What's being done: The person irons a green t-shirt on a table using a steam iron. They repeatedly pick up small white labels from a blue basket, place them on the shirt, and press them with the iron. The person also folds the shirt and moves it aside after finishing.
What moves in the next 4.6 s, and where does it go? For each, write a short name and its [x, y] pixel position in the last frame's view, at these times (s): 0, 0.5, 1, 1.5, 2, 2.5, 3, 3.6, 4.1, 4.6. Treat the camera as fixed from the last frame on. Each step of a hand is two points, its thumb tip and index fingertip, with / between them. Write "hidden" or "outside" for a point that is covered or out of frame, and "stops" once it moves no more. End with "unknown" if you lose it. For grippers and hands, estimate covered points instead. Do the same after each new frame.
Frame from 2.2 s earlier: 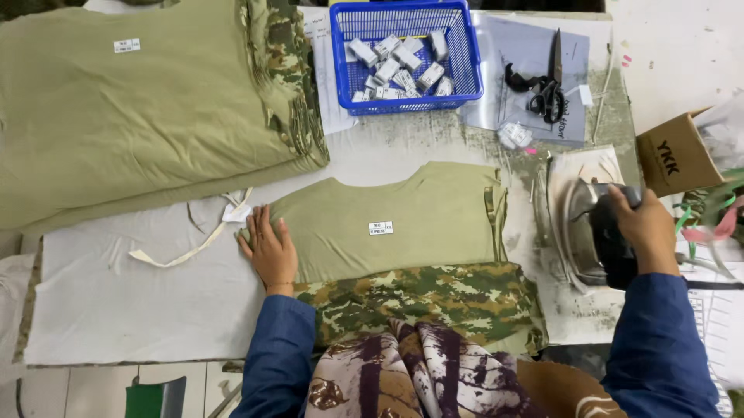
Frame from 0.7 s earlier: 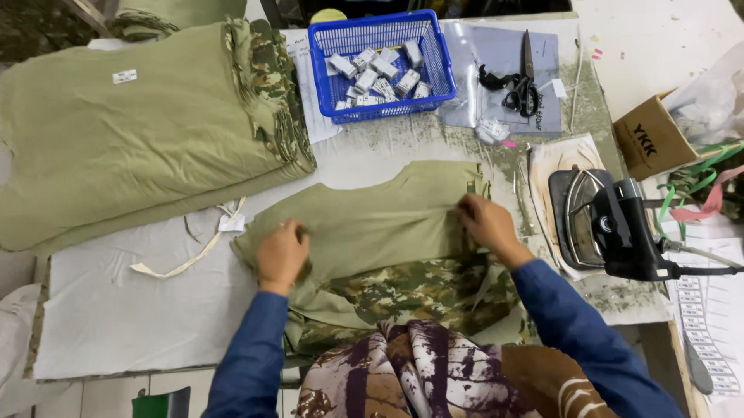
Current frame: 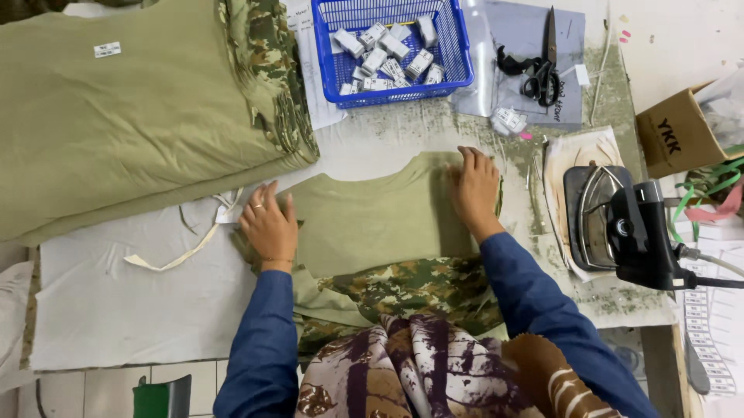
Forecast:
black and silver steam iron: [630, 230] [630, 230] [630, 230] [630, 230] [630, 230] [630, 230] [630, 230] [630, 230] [551, 211] [419, 214]
green and camouflage t-shirt: [372, 223] [386, 217] [381, 216] stops
left hand: [287, 197]/[274, 184] [357, 225]/[347, 198] [347, 221]/[334, 195] [342, 219]/[332, 195] [314, 194]/[313, 197] [317, 212]/[287, 199] [368, 225]/[324, 195] [343, 221]/[318, 198] [313, 215]/[290, 199] [307, 224]/[291, 210]
right hand: [448, 166]/[460, 149] [426, 217]/[424, 187] [430, 179]/[429, 163] [506, 123]/[509, 121] [502, 129]/[509, 113] [406, 219]/[418, 207] [396, 225]/[411, 210] [484, 184]/[506, 173] [526, 182]/[545, 177] [381, 220]/[394, 196]

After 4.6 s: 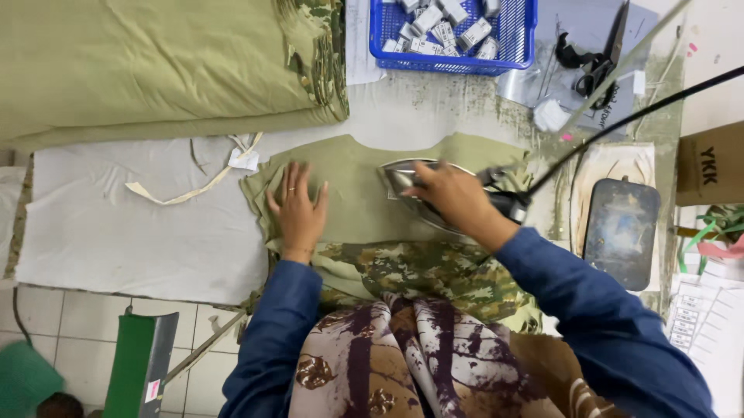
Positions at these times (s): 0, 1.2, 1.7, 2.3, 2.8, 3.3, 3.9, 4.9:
black and silver steam iron: [448, 197] [643, 250] stops
green and camouflage t-shirt: hidden [402, 219] [403, 208] [403, 202] [397, 194] stops
small white label: hidden hidden hidden hidden hidden [560, 106] [428, 182] [397, 200]
left hand: [327, 185]/[312, 167] [329, 189]/[310, 180] [331, 173]/[317, 169] [322, 155]/[314, 156] [351, 180]/[331, 151] [349, 177]/[327, 147] [400, 196]/[396, 189] [382, 206]/[342, 158]
right hand: [405, 195]/[422, 173] [491, 210]/[499, 206] [501, 190]/[507, 183] [500, 164]/[501, 162] [513, 139]/[513, 131] [559, 108]/[572, 114] [439, 182]/[439, 174] [407, 203]/[425, 187]

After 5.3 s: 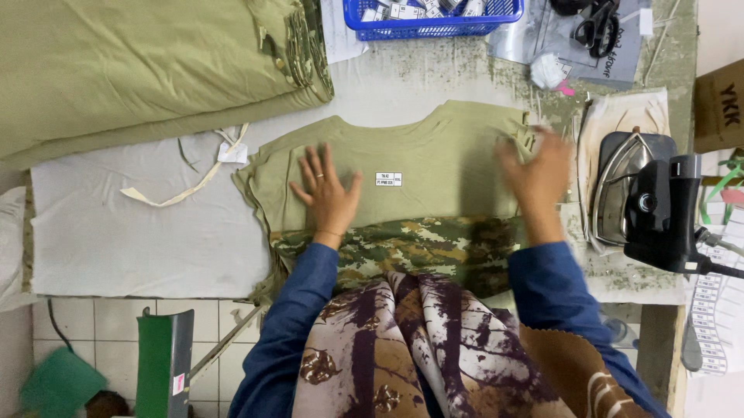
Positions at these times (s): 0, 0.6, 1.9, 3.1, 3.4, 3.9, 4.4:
black and silver steam iron: [653, 207] [471, 181] [663, 200] stops
green and camouflage t-shirt: hidden hidden [396, 230] [393, 169] stops
left hand: [357, 174]/[326, 145] [291, 161]/[273, 145] [402, 228]/[394, 215] [300, 129]/[295, 129] [387, 228]/[381, 193] [378, 175]/[365, 144] [375, 176]/[362, 144]
right hand: [504, 149]/[537, 131] [435, 183]/[450, 158] [413, 251]/[415, 243] [497, 119]/[507, 110] [449, 200]/[459, 156] [549, 64]/[550, 60] [583, 44]/[568, 38]

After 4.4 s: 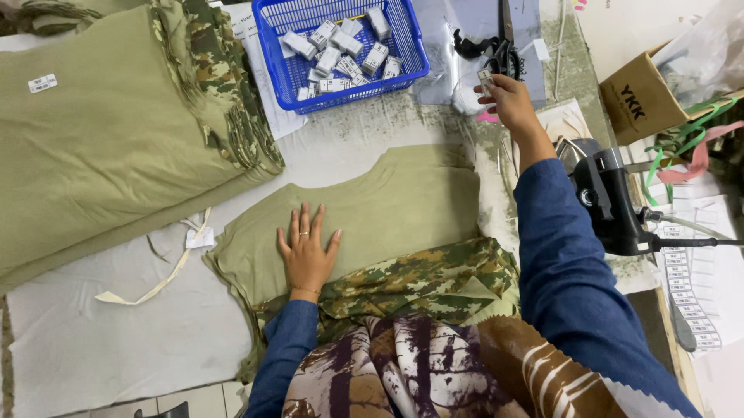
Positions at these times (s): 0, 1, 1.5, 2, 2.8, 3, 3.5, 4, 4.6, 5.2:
black and silver steam iron: [602, 200] [602, 200] [602, 200] [602, 200] [344, 236] [425, 212] [591, 193] stops
green and camouflage t-shirt: hidden hidden hidden hidden hidden hidden hidden [379, 280] [358, 226] [362, 222]
small white label: [486, 80] [358, 227] [355, 230] [355, 229] [355, 229] [355, 229] [355, 229] [355, 229] hidden hidden
left hand: [339, 233]/[321, 207] [338, 237]/[301, 221] [344, 241]/[291, 213] [288, 228]/[252, 219] [257, 236]/[240, 226] [263, 235]/[246, 224] [270, 234]/[244, 222] [381, 294]/[371, 277] [274, 219]/[265, 221] [340, 254]/[339, 227]
right hand: [491, 84]/[478, 81] [370, 230]/[381, 212] [368, 231]/[382, 213] [563, 144]/[603, 138] [314, 261]/[312, 230] [391, 216]/[403, 185] [571, 159]/[624, 138] [385, 282]/[394, 279] [434, 179]/[440, 170] [413, 220]/[411, 188]

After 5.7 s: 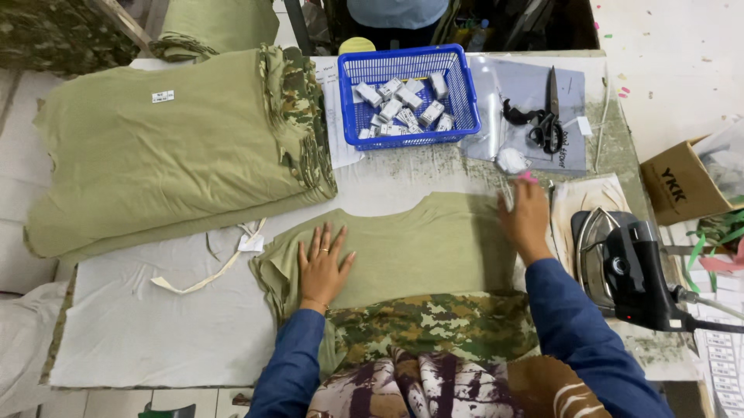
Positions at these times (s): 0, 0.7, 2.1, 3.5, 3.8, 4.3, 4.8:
black and silver steam iron: [628, 268] [628, 268] [628, 268] [628, 268] [628, 268] [628, 268] [481, 250]
small white label: hidden hidden [538, 145] [397, 256] stops
left hand: [354, 254]/[345, 228] [352, 253]/[343, 228] [357, 256]/[348, 231] [385, 262]/[346, 232] [385, 264]/[348, 233] [336, 250]/[308, 232] [313, 251]/[299, 234]
right hand: [498, 194]/[509, 180] [505, 157]/[506, 148] [535, 141]/[542, 143] [409, 259]/[426, 250] [409, 261]/[426, 251] [620, 213]/[667, 214] [455, 247]/[462, 227]

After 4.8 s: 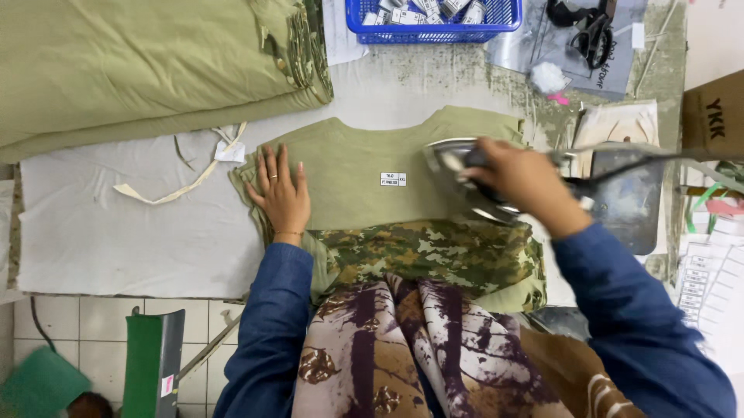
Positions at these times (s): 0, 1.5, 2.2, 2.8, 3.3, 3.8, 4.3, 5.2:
black and silver steam iron: [494, 180] [642, 204] stops
green and camouflage t-shirt: hidden [405, 235] [390, 186] [391, 175] stops
small white label: hidden hidden hidden hidden hidden [595, 61] [392, 194] [393, 179]
left hand: [300, 167]/[284, 147] [390, 254]/[393, 236] [309, 148]/[298, 148] [358, 175]/[350, 143] [358, 175]/[350, 142] [360, 176]/[351, 142] [393, 194]/[388, 198] [380, 185]/[344, 150]
right hand: [465, 174]/[476, 152] [416, 268]/[427, 248] [496, 141]/[501, 133] [522, 94]/[528, 84] [548, 75]/[546, 72] [585, 56]/[582, 51] [400, 190]/[403, 180] [406, 182]/[425, 172]

